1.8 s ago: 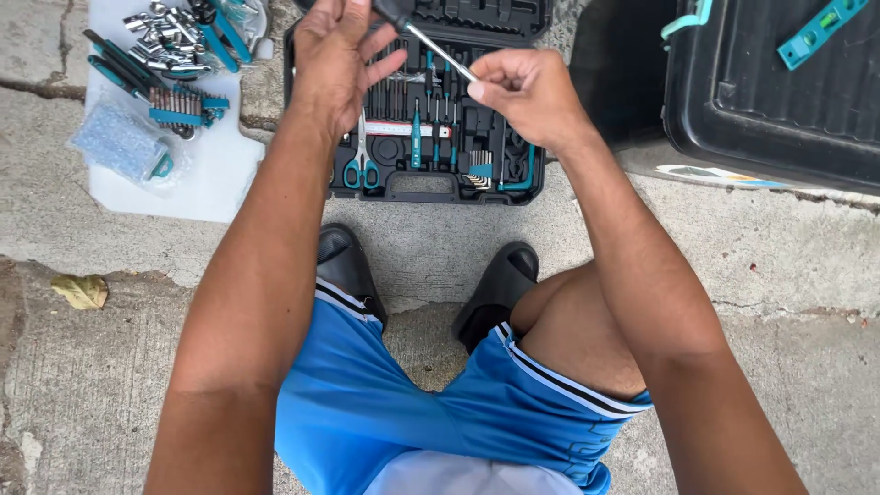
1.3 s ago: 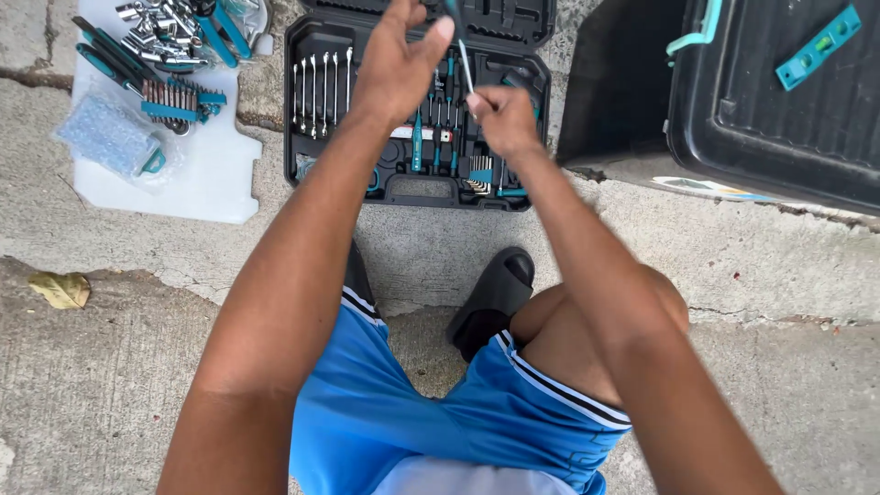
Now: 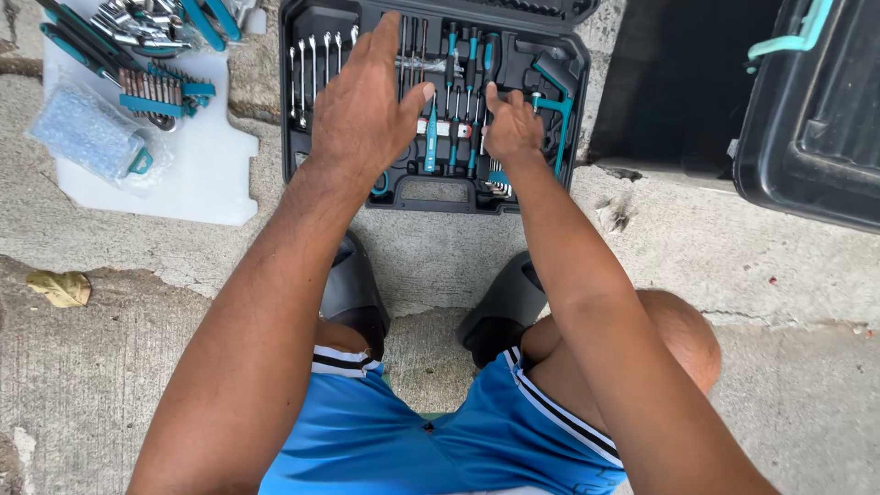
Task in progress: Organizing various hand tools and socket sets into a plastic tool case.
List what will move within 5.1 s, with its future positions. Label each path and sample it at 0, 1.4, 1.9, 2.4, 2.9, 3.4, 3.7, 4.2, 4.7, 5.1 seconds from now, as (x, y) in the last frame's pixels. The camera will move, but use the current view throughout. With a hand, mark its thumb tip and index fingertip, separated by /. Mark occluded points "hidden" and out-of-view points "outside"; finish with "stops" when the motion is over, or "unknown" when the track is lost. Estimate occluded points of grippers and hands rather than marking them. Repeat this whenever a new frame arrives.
left hand: (426, 92)/(384, 13) (412, 101)/(370, 21) (403, 110)/(365, 37) (407, 111)/(368, 36) (407, 114)/(365, 31) (408, 109)/(369, 30) (413, 104)/(380, 20) (428, 102)/(395, 18) (455, 115)/(435, 39) (498, 85)/(492, 57)
right hand: (482, 134)/(488, 85) (533, 163)/(487, 142) (504, 153)/(473, 135) (482, 129)/(482, 70) (488, 144)/(492, 67) (501, 108)/(496, 58) outside outside (840, 19)/(845, 41) (764, 38)/(799, 0)

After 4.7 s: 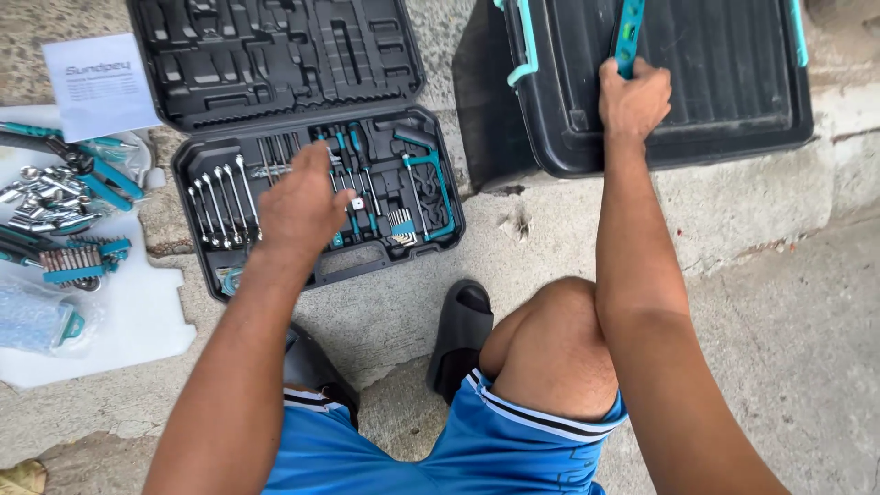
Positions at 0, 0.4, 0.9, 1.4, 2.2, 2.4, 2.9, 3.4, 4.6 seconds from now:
teal spirit level: (628, 33) (515, 47) (335, 162) (341, 174) (392, 169) (391, 166) (401, 158) (395, 153) (403, 161)
left hand: (351, 194)/(318, 144) (367, 165)/(363, 146) (330, 138)/(342, 150) (337, 142)/(339, 147) (318, 183)/(270, 143) (319, 186)/(272, 147) (316, 186)/(274, 153) (316, 188)/(274, 153) (321, 199)/(282, 165)
right hand: (610, 61)/(624, 73) (530, 91)/(540, 65) (395, 179)/(388, 137) (374, 180)/(370, 139) (400, 191)/(420, 183) (397, 183)/(421, 173) (407, 182)/(425, 172) (398, 175)/(416, 174) (405, 177)/(422, 168)

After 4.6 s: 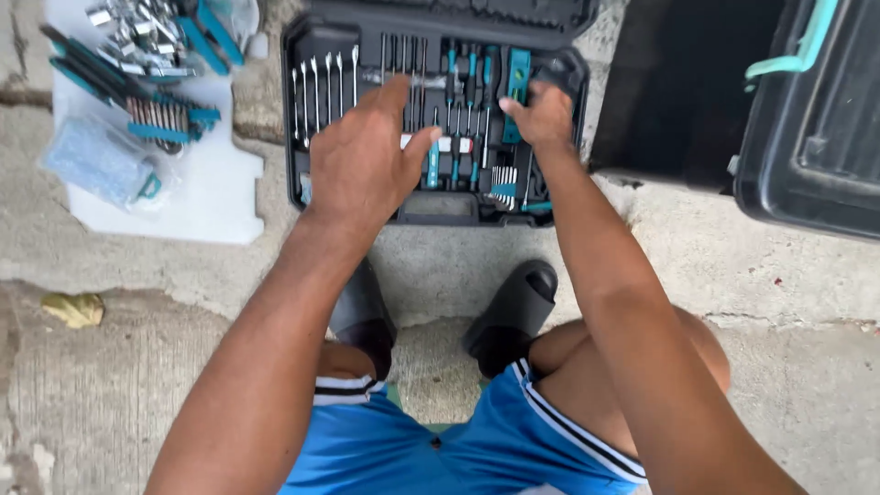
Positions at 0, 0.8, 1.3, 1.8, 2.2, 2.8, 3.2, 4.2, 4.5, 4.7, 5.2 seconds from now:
handful of chrome sockets: (142, 37) (142, 37) (142, 37) (142, 37) (142, 37) (142, 37) (142, 37) (142, 37) (142, 37) (142, 37) (126, 126)
left hand: (434, 137)/(397, 80) (408, 130)/(371, 96) (409, 137)/(372, 117) (460, 165)/(430, 139) (356, 181)/(341, 155) (242, 117)/(231, 116) (161, 112)/(151, 103) (153, 115)/(142, 108) (132, 103)/(139, 100) (125, 98)/(148, 90) (61, 124)/(95, 100)
right hand: (505, 111)/(526, 104) (536, 107)/(548, 97) (595, 131)/(605, 102) (545, 158)/(540, 122) (420, 145)/(410, 109) (286, 112)/(286, 95) (191, 85)/(184, 67) (171, 98)/(149, 56) (167, 99)/(150, 78) (126, 89)/(119, 70) (146, 94)/(124, 69)

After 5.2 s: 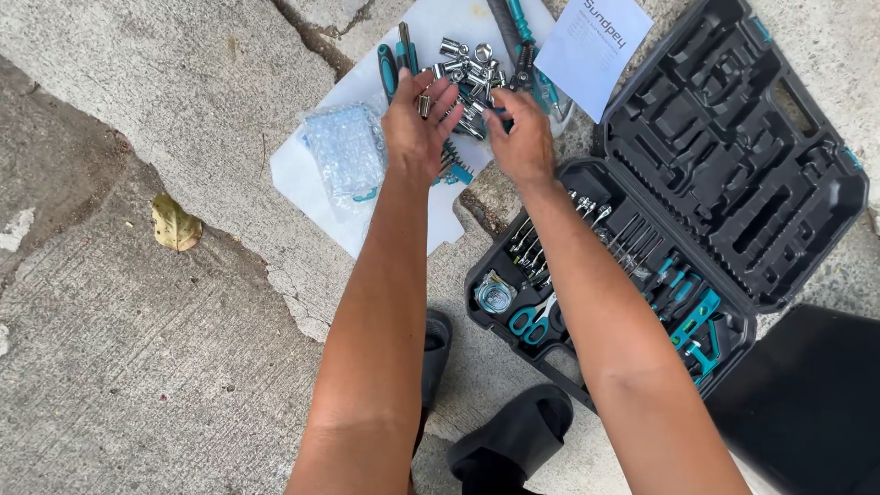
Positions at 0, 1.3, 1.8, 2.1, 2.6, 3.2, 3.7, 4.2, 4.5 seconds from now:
handful of chrome sockets: (425, 104) (437, 84) (419, 96) (412, 99) (421, 89) (412, 81) (410, 81) (403, 85) (396, 83)
left hand: (404, 74)/(431, 74) (438, 106)/(435, 82) (408, 68)/(425, 61) (393, 73)/(422, 62) (415, 77)/(419, 69) (393, 69)/(416, 74) (385, 70)/(425, 73) (377, 68)/(421, 76) (370, 70)/(410, 76)
right hand: (485, 113)/(493, 89) (488, 122)/(497, 98) (467, 103)/(455, 78) (455, 114)/(448, 101) (452, 108)/(439, 104) (438, 120)/(446, 105) (437, 119)/(441, 100) (438, 123)/(444, 103) (444, 115)/(455, 100)

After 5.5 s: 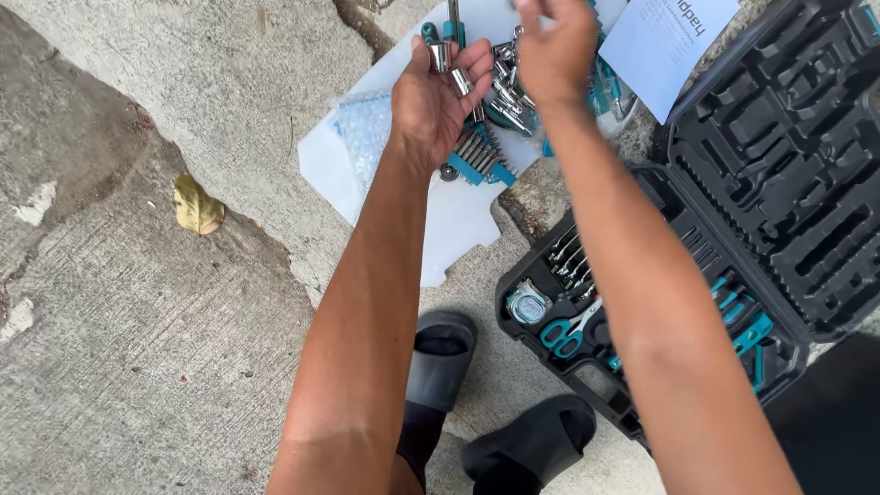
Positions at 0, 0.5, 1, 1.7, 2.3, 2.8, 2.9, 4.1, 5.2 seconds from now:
handful of chrome sockets: (451, 69) (455, 71) (441, 71) (462, 95) (511, 125) (528, 259) (526, 270) (488, 203) (663, 229)
left hand: (412, 42)/(454, 53) (434, 40)/(475, 59) (416, 35)/(456, 39) (447, 47)/(482, 66) (513, 85)/(535, 99) (509, 202)/(556, 230) (505, 212)/(551, 242) (484, 172)/(498, 177) (678, 176)/(685, 191)
right hand: (517, 4)/outside (470, 83)/(467, 72) (537, 83)/(520, 57) (528, 83)/(526, 73) (545, 135)/(577, 102) (555, 239)/(585, 193) (555, 255)/(579, 207) (443, 54)/(438, 7) (700, 264)/(721, 226)

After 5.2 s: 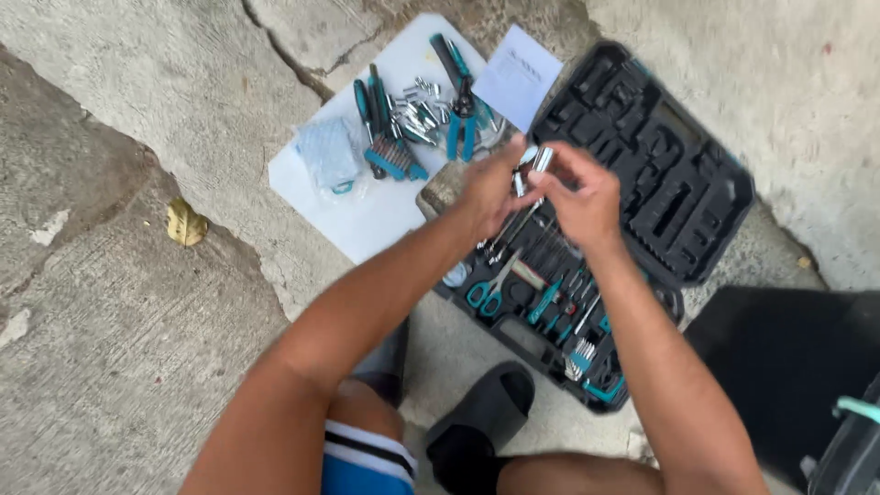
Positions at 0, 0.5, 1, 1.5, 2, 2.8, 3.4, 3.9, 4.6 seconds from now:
handful of chrome sockets: (524, 176) (537, 200) (464, 199) (427, 203) (430, 192) (550, 224) (564, 251) (558, 260) (569, 250)
left hand: (518, 134)/(531, 148) (534, 169)/(550, 169) (452, 167)/(476, 171) (416, 181)/(436, 180) (415, 170)/(440, 169) (542, 196)/(571, 201) (562, 228)/(588, 234) (564, 233)/(582, 241) (559, 222)/(586, 231)
right hand: (533, 176)/(538, 149) (546, 202)/(547, 170) (462, 200)/(461, 170) (433, 118)/(431, 106) (428, 111)/(419, 89) (576, 242)/(584, 217) (577, 270)/(594, 248) (569, 267)/(572, 244) (557, 280)/(568, 270)

